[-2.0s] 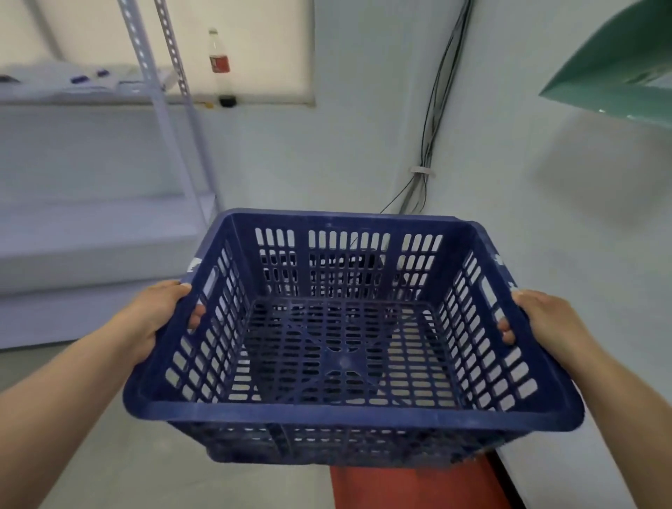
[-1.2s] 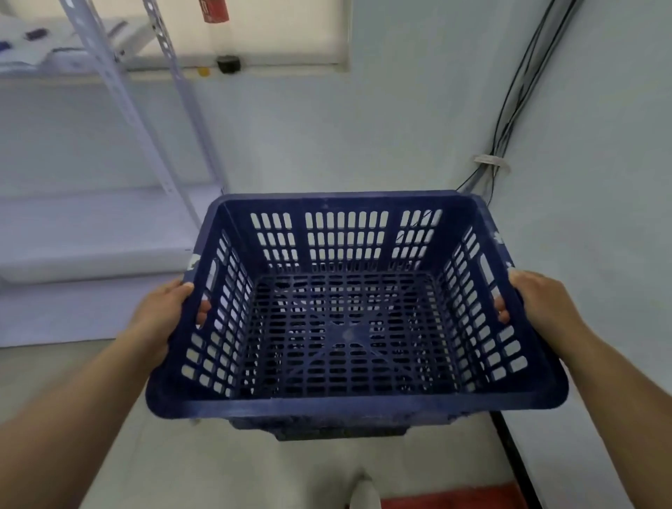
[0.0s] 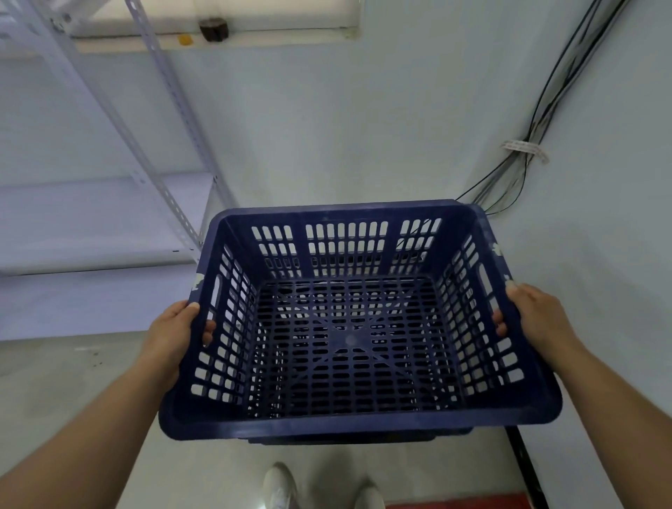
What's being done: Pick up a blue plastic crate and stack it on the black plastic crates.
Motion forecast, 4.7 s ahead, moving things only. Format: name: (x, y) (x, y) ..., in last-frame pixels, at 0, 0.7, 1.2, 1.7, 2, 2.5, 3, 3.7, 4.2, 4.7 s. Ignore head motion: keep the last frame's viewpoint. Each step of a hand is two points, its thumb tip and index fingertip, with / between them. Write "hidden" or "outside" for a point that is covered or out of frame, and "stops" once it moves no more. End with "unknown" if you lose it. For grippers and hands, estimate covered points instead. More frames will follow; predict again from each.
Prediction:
blue plastic crate: (352, 327) (349, 328) (350, 324) (349, 324) (350, 324) (355, 333) (353, 332) (354, 329) (354, 333) (334, 334)
left hand: (196, 303)/(212, 307) (191, 305)/(208, 310) (194, 305)/(209, 310) (191, 310)/(204, 310) (191, 307)/(203, 307) (193, 312)/(209, 316) (194, 312)/(208, 314) (193, 311)/(204, 314) (222, 292)/(210, 270) (307, 309)/(306, 283)
right hand: (509, 284)/(496, 306) (504, 284)/(491, 303) (504, 283)/(492, 298) (506, 288)/(493, 301) (507, 285)/(492, 300) (513, 294)/(498, 311) (512, 292)/(498, 309) (513, 285)/(508, 307) (460, 274)/(471, 251) (508, 348)/(513, 334)

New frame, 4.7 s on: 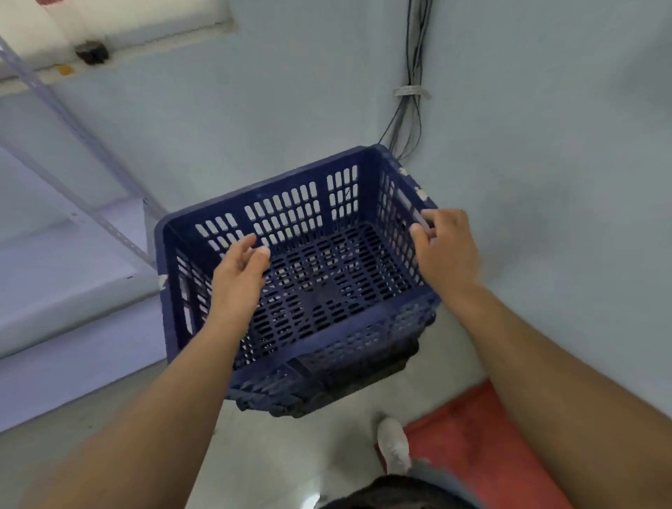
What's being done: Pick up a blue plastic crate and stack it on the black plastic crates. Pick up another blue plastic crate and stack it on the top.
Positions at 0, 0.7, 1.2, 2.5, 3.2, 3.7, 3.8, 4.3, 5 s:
left hand: (262, 246)/(256, 231) (436, 394)/(451, 396) outside unknown
right hand: (417, 223)/(420, 215) outside unknown

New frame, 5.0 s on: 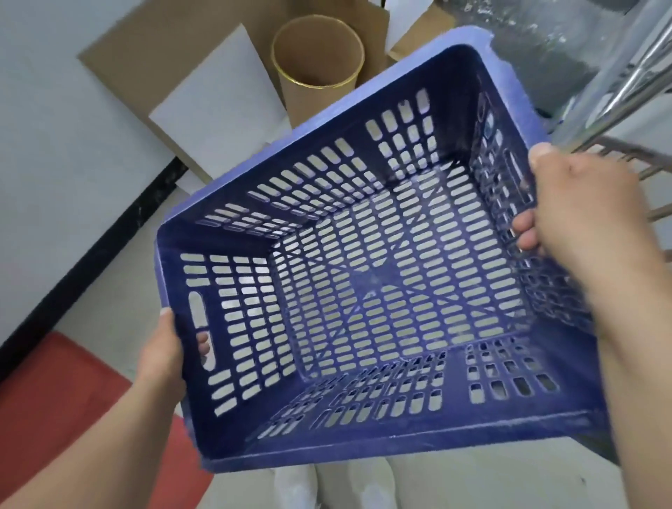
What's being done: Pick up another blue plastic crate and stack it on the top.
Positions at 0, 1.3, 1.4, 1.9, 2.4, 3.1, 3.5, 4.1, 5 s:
blue plastic crate: (378, 275) outside outside outside outside outside outside hidden hidden
left hand: (172, 308)/(201, 327) outside outside outside outside outside outside unknown
right hand: (533, 133)/(517, 186) outside outside outside outside outside outside unknown

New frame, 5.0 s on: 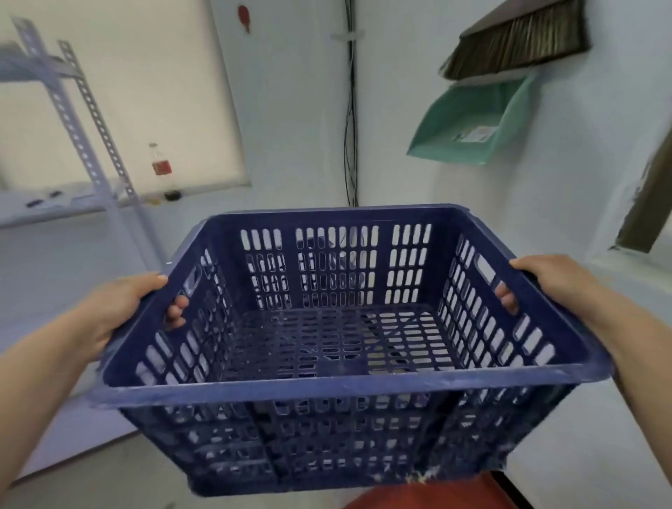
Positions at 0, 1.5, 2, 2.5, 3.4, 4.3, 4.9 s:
blue plastic crate: (344, 341) hidden (262, 225) (263, 229) (263, 230) (265, 228) (260, 232)

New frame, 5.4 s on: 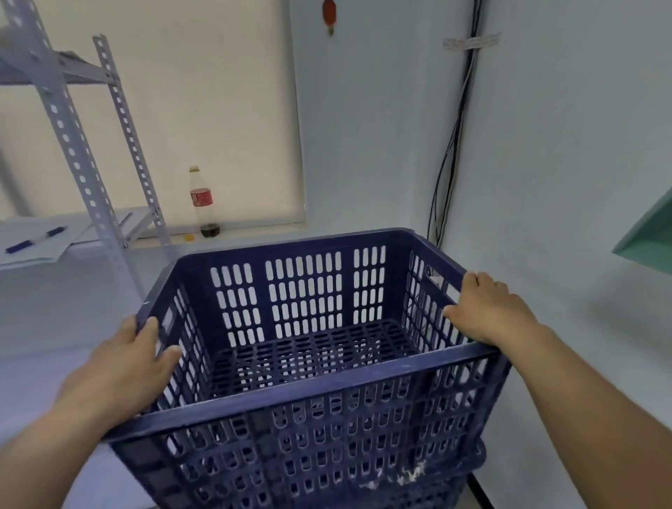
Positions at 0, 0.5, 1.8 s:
left hand: (173, 344)/(154, 327) (136, 377)/(143, 361) (195, 310)/(164, 266)
right hand: (445, 302)/(467, 274) (486, 305)/(470, 297) (441, 296)/(441, 268)

